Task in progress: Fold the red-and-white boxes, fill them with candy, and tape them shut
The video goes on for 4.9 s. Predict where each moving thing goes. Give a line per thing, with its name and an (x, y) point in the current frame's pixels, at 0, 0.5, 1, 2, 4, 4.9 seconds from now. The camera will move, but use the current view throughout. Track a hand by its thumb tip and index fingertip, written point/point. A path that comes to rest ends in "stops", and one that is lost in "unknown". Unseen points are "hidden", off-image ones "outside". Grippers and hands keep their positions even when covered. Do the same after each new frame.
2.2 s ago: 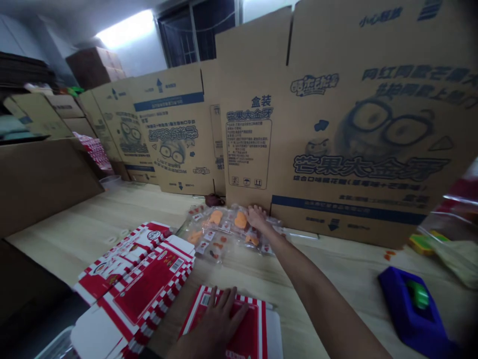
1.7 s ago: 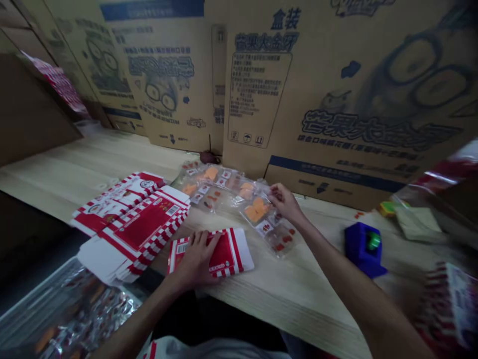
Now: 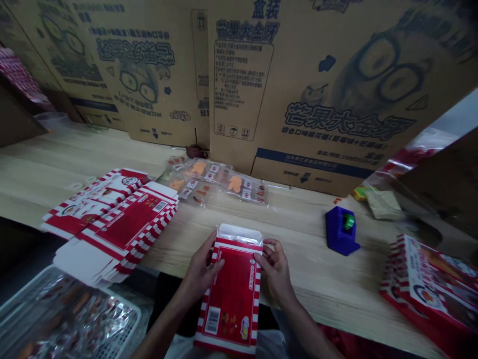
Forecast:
red-and-white striped candy box: (232, 292) (234, 309) (233, 310) (236, 314) hidden (265, 325)
left hand: (223, 259)/(216, 232) (229, 278)/(225, 255) (221, 256)/(214, 261) (226, 259)/(226, 259) unknown
right hand: (256, 253)/(264, 245) (256, 263)/(255, 261) (252, 260)/(258, 251) (250, 258)/(254, 263) (352, 252)/(348, 255) (275, 283)/(270, 271)

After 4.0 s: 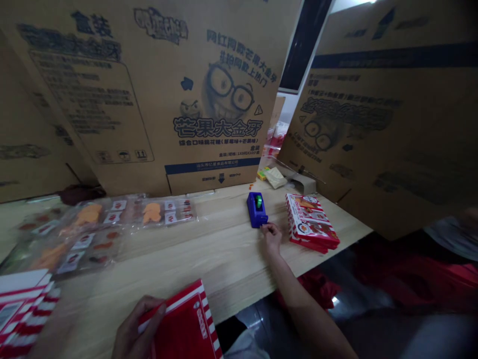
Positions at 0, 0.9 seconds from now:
right hand: (266, 223)/(266, 227) (208, 299)/(205, 287)

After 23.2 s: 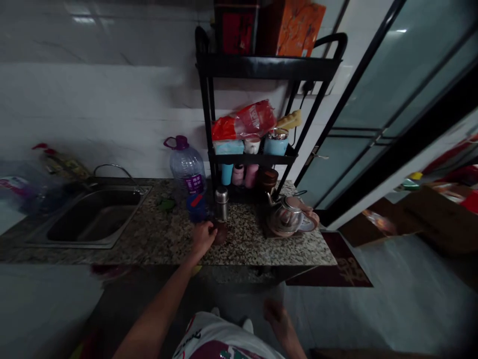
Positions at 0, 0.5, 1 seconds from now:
left hand: (213, 230)/(212, 230) (202, 211)/(190, 195) (215, 220)/(211, 213)

